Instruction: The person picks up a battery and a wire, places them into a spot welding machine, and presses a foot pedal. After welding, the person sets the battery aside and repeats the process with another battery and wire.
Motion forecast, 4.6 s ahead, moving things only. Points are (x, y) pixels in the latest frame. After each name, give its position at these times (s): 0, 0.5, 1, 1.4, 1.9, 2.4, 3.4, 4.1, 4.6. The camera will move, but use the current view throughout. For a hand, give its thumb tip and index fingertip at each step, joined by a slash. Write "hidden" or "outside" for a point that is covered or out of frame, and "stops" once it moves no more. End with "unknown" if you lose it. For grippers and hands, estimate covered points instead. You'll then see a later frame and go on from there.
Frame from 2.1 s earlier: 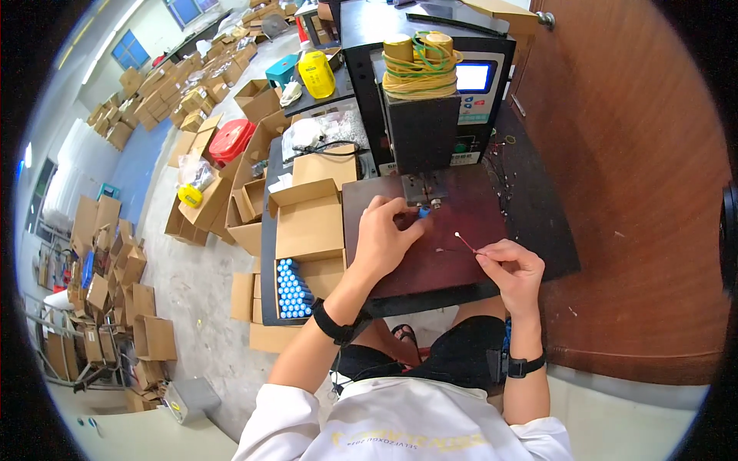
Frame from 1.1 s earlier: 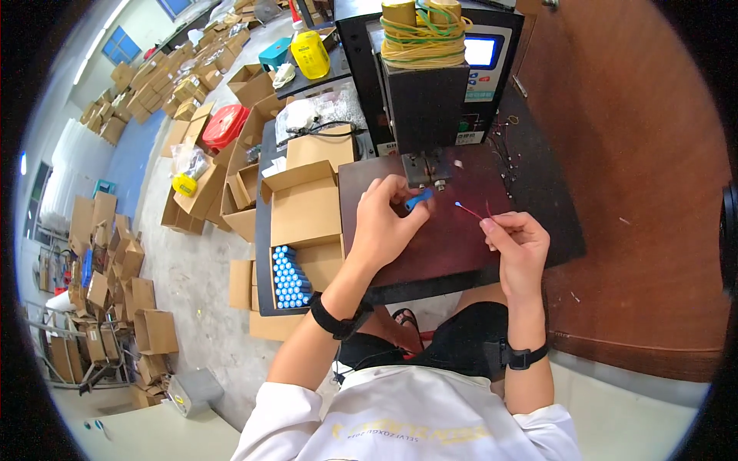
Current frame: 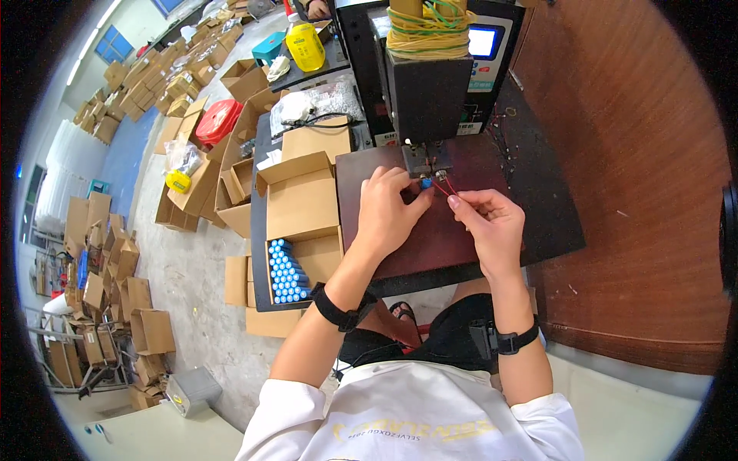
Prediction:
blue cylindrical battery: (426, 183) (525, 270) hidden hidden hidden hidden hidden hidden hidden
blue cylindrical battery: hidden hidden (280, 245) (362, 216) (420, 187) (424, 184) (423, 185) (424, 184) (530, 269)
red and black wire with white connector: (489, 223) (548, 273) hidden hidden hidden hidden hidden hidden hidden
red and black wire with white connector: hidden hidden (566, 287) (488, 221) (481, 206) (480, 200) (440, 190) (439, 189) (541, 275)
left hand: (427, 196)/(418, 188) (344, 236)/(344, 224) (300, 271)/(296, 269) (348, 225)/(349, 205) (422, 198)/(410, 188) (427, 196)/(404, 189) (428, 196)/(420, 187) (428, 195)/(420, 188) (414, 207)/(424, 196)

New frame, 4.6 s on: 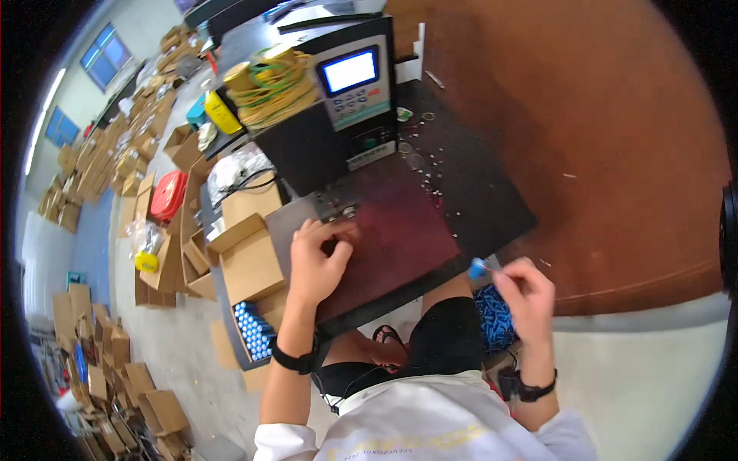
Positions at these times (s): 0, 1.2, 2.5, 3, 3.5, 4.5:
red and black wire with white connector: hidden (453, 190) (483, 188) (450, 207) (470, 215) (519, 212)
left hand: (345, 244)/(352, 230) (340, 234)/(344, 227) (339, 236)/(344, 230) (342, 236)/(346, 229) (343, 238)/(348, 231) (289, 262)/(291, 251)
right hand: (495, 278)/(498, 279) (459, 196)/(462, 196) (489, 191)/(484, 196) (454, 210)/(459, 210) (475, 213)/(479, 214) (536, 216)/(540, 214)

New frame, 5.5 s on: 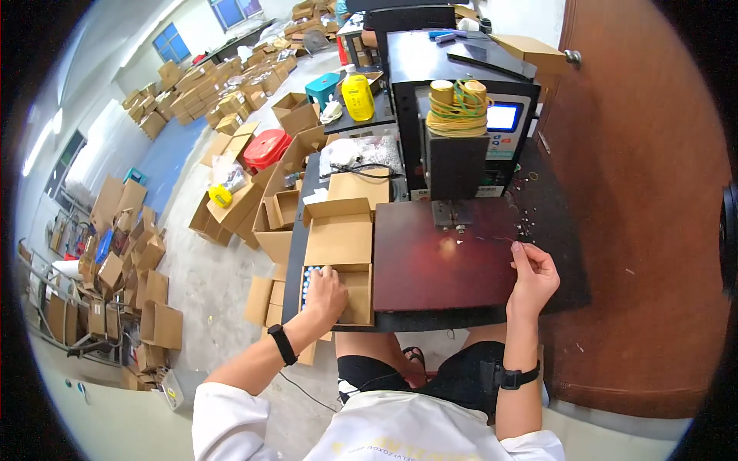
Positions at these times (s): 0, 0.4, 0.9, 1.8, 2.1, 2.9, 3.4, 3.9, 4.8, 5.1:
blue cylindrical battery: (317, 271) (389, 250) (445, 235) (466, 233) (451, 227) (453, 235) (451, 235) (453, 234) (517, 262) (568, 352)
red and black wire with white connector: (497, 240) (499, 234) (498, 232) hidden hidden (470, 239) (465, 241) (468, 240) (540, 256) (579, 345)
left hand: (336, 294)/(332, 292) (390, 260)/(392, 247) (447, 244)/(433, 238) (462, 243)/(452, 231) (454, 236)/(447, 223) (452, 246)/(444, 239) (453, 247)/(440, 239) (454, 244)/(446, 236) (470, 271)/(466, 255) (346, 283)/(345, 275)
right hand: (519, 246)/(525, 246) (518, 241)/(523, 242) (515, 239)/(519, 240) (532, 237)/(535, 233) (518, 232)/(520, 232) (485, 255)/(495, 258) (475, 254)/(484, 258) (477, 253)/(485, 255) (554, 265)/(558, 262) (589, 345)/(591, 347)

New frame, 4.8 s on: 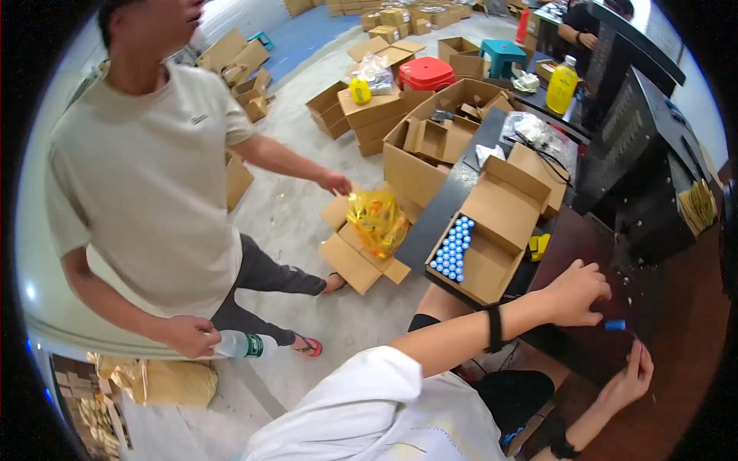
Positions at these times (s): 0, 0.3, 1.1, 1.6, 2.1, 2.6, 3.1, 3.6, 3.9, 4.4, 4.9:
blue cylindrical battery: (615, 326) (584, 425) hidden hidden hidden hidden hidden hidden hidden hidden hidden
blue cylindrical battery: hidden hidden (450, 220) (453, 222) (554, 275) (566, 273) (564, 285) (587, 276) (595, 274) stops
red and black wire with white connector: (632, 334) (595, 424) hidden hidden hidden hidden hidden hidden hidden hidden hidden
red and black wire with white connector: hidden hidden (615, 356) (608, 318) (715, 168) (697, 219) (666, 268) (628, 311) (630, 304) (630, 299) (630, 298)
left hand: (594, 313)/(600, 297) (498, 256)/(500, 248) (446, 239)/(449, 232) (454, 242)/(454, 230) (545, 278)/(554, 263) (560, 283)/(569, 270) (562, 297)/(565, 282) (582, 285)/(583, 272) (589, 280)/(585, 271) stops
right hand: (635, 349)/(639, 348) (601, 430)/(600, 433) (618, 361)/(619, 361) (613, 326)/(607, 327) unknown

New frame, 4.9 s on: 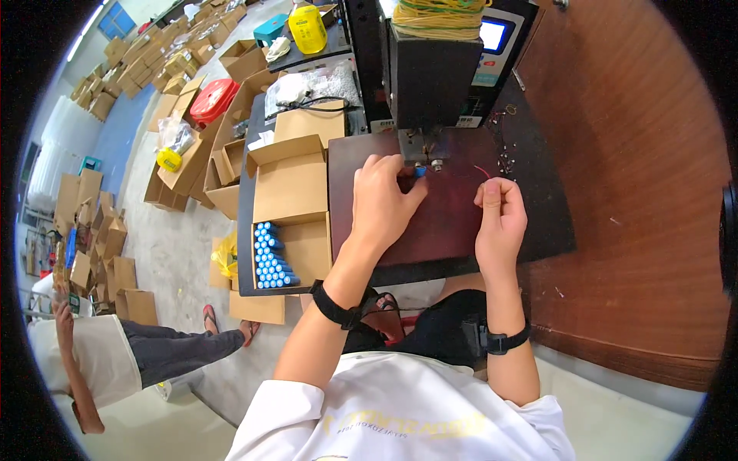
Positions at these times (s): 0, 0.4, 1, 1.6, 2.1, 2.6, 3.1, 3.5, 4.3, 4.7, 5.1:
blue cylindrical battery: (420, 172) (420, 171) (421, 175) (420, 175) (420, 175) (414, 177) (543, 318) hidden hidden hidden hidden
red and black wire with white connector: (483, 172) (483, 172) (431, 188) (427, 185) (428, 182) (425, 184) (558, 310) hidden hidden hidden hidden
left hand: (421, 183)/(407, 178) (421, 181)/(407, 175) (422, 188)/(411, 182) (421, 186)/(413, 177) (424, 186)/(415, 180) (417, 191)/(408, 185) (395, 192)/(403, 177) (385, 190)/(392, 183) (384, 188)/(391, 179) (392, 188)/(397, 184) (431, 182)/(428, 180)
right hand: (490, 182)/(481, 191) (491, 184)/(483, 190) (437, 200)/(445, 200) (431, 195)/(439, 193) (433, 193)/(440, 190) (434, 195)/(441, 193) (567, 302)/(569, 308) (514, 218)/(517, 214) (506, 197)/(507, 194) (502, 217)/(504, 215) (518, 198)/(510, 198)

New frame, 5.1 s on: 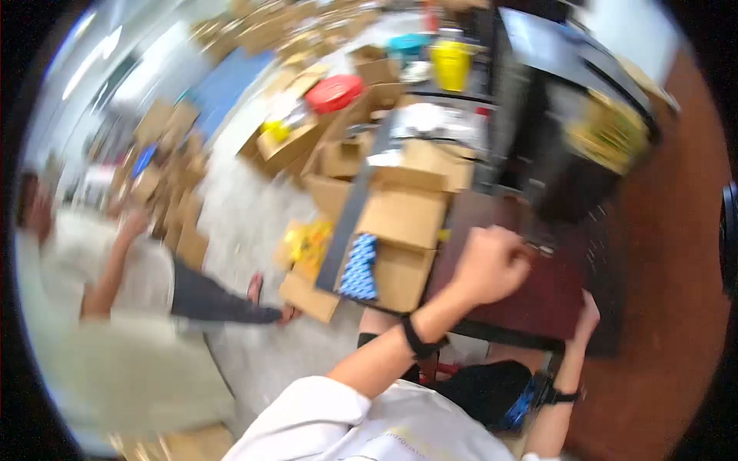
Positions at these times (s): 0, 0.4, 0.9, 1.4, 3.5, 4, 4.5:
red and black wire with white connector: hidden hidden hidden (627, 241) hidden (622, 288) (580, 275)
iced tea bottle with yellow cap: hidden hidden hidden hidden (330, 255) (315, 270) (326, 185)
left hand: (524, 257)/(522, 253) (534, 258)/(533, 257) (551, 254)/(545, 252) (527, 298)/(527, 293) (339, 267)/(328, 263) (321, 285)/(321, 285) (353, 204)/(339, 189)
right hand: (583, 290)/(576, 287) (594, 281)/(595, 279) (635, 266)/(638, 262) (632, 256)/(636, 246) (615, 302)/(610, 308) (619, 307)/(626, 305) (577, 286)/(579, 288)

